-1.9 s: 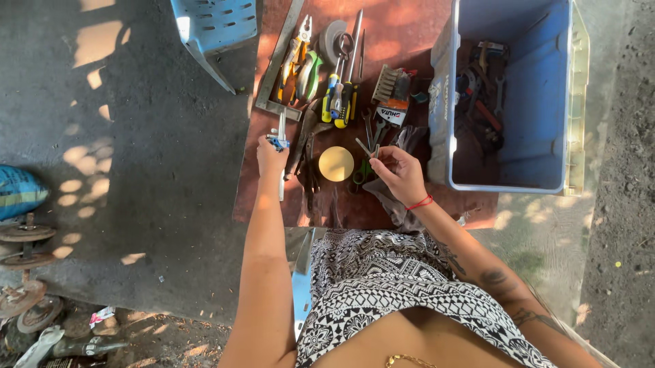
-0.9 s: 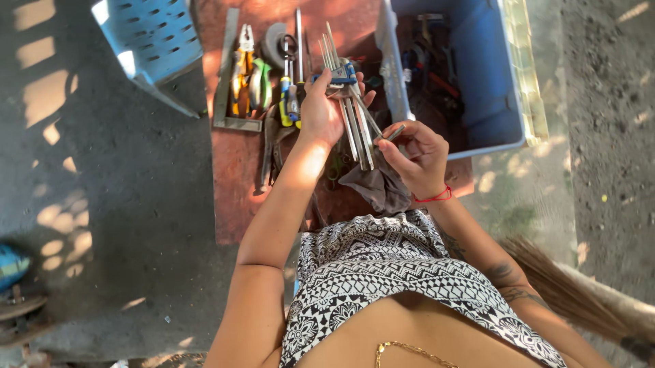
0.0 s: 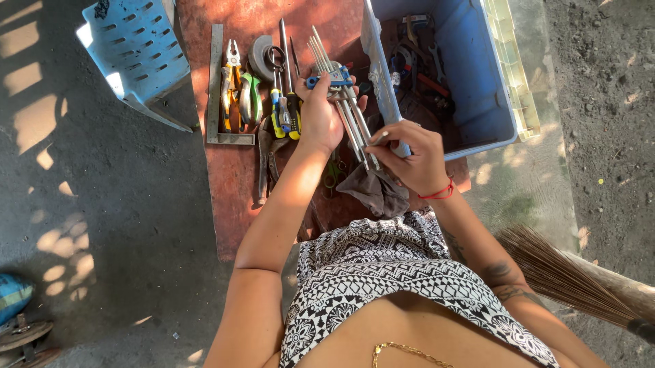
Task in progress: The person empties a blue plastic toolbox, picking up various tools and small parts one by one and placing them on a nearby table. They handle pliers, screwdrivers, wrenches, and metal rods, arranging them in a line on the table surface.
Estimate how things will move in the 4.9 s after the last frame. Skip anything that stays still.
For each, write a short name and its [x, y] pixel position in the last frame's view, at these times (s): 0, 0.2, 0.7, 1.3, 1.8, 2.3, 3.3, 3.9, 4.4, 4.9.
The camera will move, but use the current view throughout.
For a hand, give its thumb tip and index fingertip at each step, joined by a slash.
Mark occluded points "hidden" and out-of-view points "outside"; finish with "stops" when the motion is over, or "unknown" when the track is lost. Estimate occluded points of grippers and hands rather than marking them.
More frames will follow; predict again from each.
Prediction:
hex key set in blue holder: [338, 90] [341, 89] [363, 97] [272, 129] [247, 165] [253, 176] [216, 202] stops
blue and black screwdriver: hidden hidden hidden hidden hidden hidden hidden hidden [406, 58] [324, 86]
left hand: [322, 77]/[320, 71] [326, 71]/[337, 65] [356, 82]/[344, 71] [277, 124]/[246, 114] [246, 165]/[235, 160] [255, 174]/[237, 168] [386, 41]/[386, 27] [396, 96]/[390, 73] [408, 105]/[394, 75] [332, 112]/[316, 99]
right hand: [369, 147]/[378, 141] [361, 162]/[362, 147] [369, 112]/[376, 97] [281, 144]/[281, 122] [254, 185]/[257, 180] [264, 182]/[263, 177] [409, 64]/[407, 60] [439, 64]/[434, 59] [411, 54]/[405, 52] [337, 80]/[329, 78]

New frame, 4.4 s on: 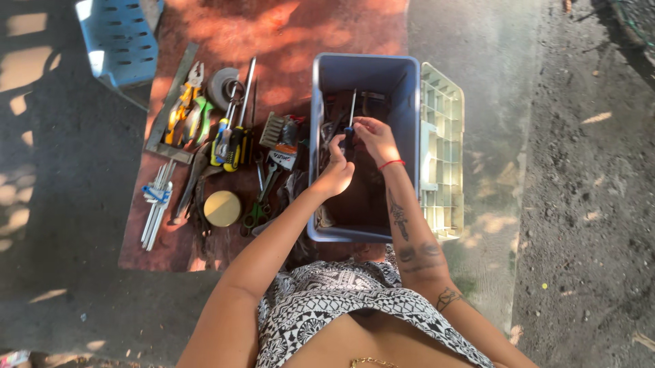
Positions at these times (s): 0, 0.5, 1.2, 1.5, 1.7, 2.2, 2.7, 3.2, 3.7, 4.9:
blue and black screwdriver: [349, 127] [260, 136] [220, 131] stops
left hand: [348, 165]/[341, 136] [265, 159]/[254, 143] [229, 152]/[221, 134] [237, 156]/[225, 129] [243, 144]/[231, 111] [312, 139]/[314, 110] [313, 134]/[316, 106] [317, 133]/[318, 106] [246, 139]/[249, 126] [249, 170]/[254, 159]
right hand: [357, 124]/[355, 120] [273, 134]/[269, 129] [251, 174]/[250, 162] [251, 153]/[243, 145] [317, 126]/[312, 118] [327, 136]/[330, 138] [323, 129]/[329, 132] [325, 125]/[327, 129] [262, 145]/[264, 137] [253, 176]/[246, 171]

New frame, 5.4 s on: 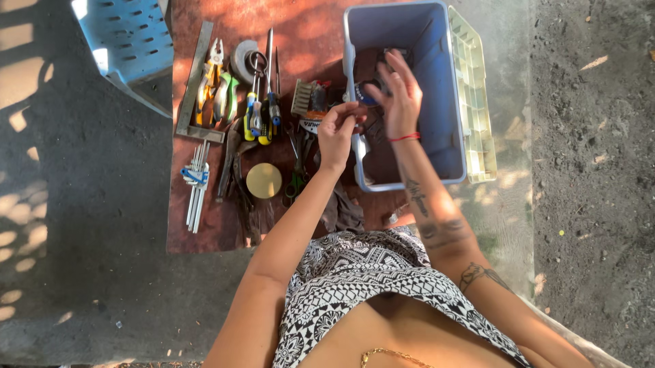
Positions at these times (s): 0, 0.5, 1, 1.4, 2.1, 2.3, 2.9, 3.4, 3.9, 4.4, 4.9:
flat brown rectangular block: hidden hidden hidden [414, 67] [344, 101] [267, 119] [270, 146] [272, 163] stops
round brown sanding disc: [368, 94] [368, 94] [368, 94] [368, 94] [368, 94] [368, 94] [368, 94] [368, 94] [365, 104] [362, 93] [344, 85]
left hand: [352, 116]/[357, 105] [386, 135]/[398, 126] [386, 145]/[394, 134] [364, 102]/[364, 90] [329, 104]/[334, 102] [262, 117]/[259, 114] [279, 166]/[276, 163] [314, 134]/[312, 121] [376, 143]/[388, 141] [372, 142]/[381, 139] [338, 116]/[318, 95]
right hand: [396, 76]/[392, 59] [379, 84]/[380, 84] [368, 88]/[369, 94] [404, 94]/[401, 94] [344, 117]/[327, 124] [338, 110]/[304, 126] [327, 119]/[302, 127] [379, 99]/[372, 95] [369, 120]/[357, 105] [370, 104]/[363, 94] [368, 83]/[365, 73]

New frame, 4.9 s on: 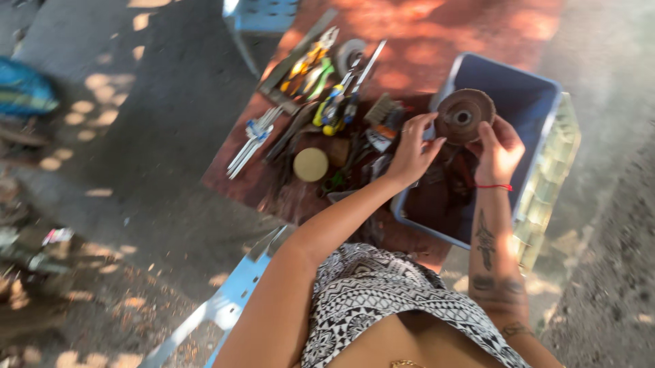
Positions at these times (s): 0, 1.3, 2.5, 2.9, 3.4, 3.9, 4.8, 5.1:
round brown sanding disc: [464, 117] [373, 147] [378, 155] stops
rusty metal file: hidden hidden hidden hidden [481, 164] [506, 141] [398, 96] [367, 125]
left hand: [441, 140]/[435, 114] [354, 156]/[356, 142] [464, 145]/[486, 118] [450, 159]/[483, 141] [465, 154]/[482, 131] [484, 163]/[484, 150] [384, 123]/[383, 108] [364, 145]/[361, 136]
right hand: [484, 125]/[485, 116] [381, 133]/[375, 129] [481, 152]/[483, 152] [448, 188]/[461, 175] [478, 168]/[482, 166] [499, 150]/[494, 150] [393, 124]/[387, 118] [372, 152]/[373, 143]

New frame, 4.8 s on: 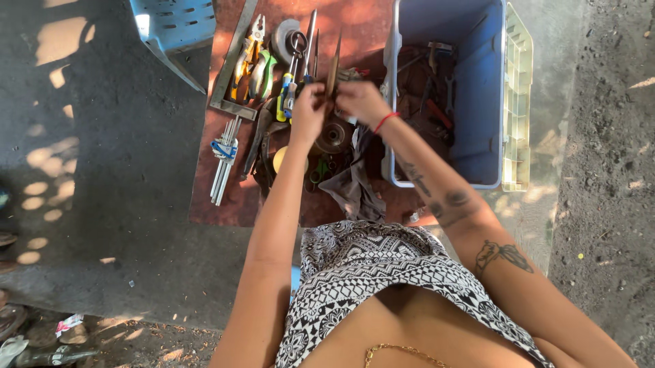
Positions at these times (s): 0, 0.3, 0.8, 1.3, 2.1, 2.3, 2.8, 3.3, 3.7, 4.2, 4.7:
rusty metal file: [333, 72] [317, 110] [326, 122] stops
slim wire brush: hidden hidden hidden [444, 75] [438, 78] [445, 62] [345, 94] [331, 109] [334, 106] [338, 98] [338, 98]
left hand: [331, 102]/[325, 87] [322, 129]/[316, 122] [378, 102]/[375, 76] [417, 93]/[431, 74] [422, 115]/[440, 99] [428, 90]/[430, 76] [343, 116]/[340, 110] [324, 137]/[320, 128] [316, 138]/[320, 127] [345, 107]/[349, 95] [387, 82]/[397, 68]
right hand: [340, 100]/[332, 96] [331, 134]/[330, 124] [375, 96]/[368, 81] [446, 89]/[453, 79] [432, 88]/[431, 94] [438, 83]/[436, 97] [350, 109]/[360, 118] [331, 144]/[336, 149] [339, 150]/[340, 139] [396, 109]/[387, 97] [427, 88]/[425, 83]

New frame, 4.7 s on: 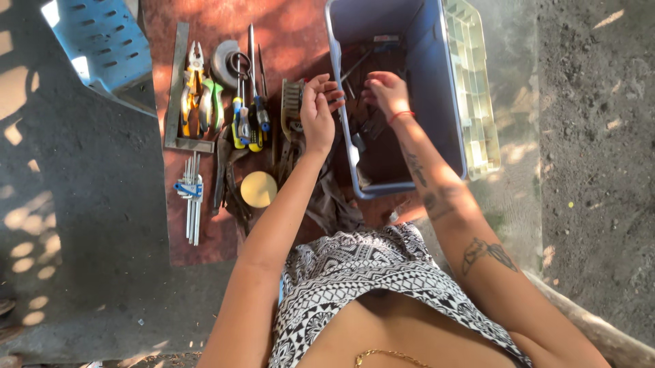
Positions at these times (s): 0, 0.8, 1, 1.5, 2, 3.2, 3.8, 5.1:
bunch of bent metal rods: hidden hidden hidden [356, 78] [312, 95] hidden hidden [287, 144]
left hand: [321, 93]/[327, 77] [336, 94]/[339, 81] [340, 94]/[342, 81] [338, 89]/[343, 79] [309, 84]/[320, 88] [289, 134]/[288, 123] [307, 74]/[313, 55] [331, 96]/[337, 70]
right hand: [373, 80]/[370, 75] [342, 89]/[355, 91] [342, 92]/[355, 89] [357, 80]/[360, 86] [317, 108]/[317, 110] [292, 140]/[293, 142] [370, 88]/[364, 75] [355, 105]/[362, 98]

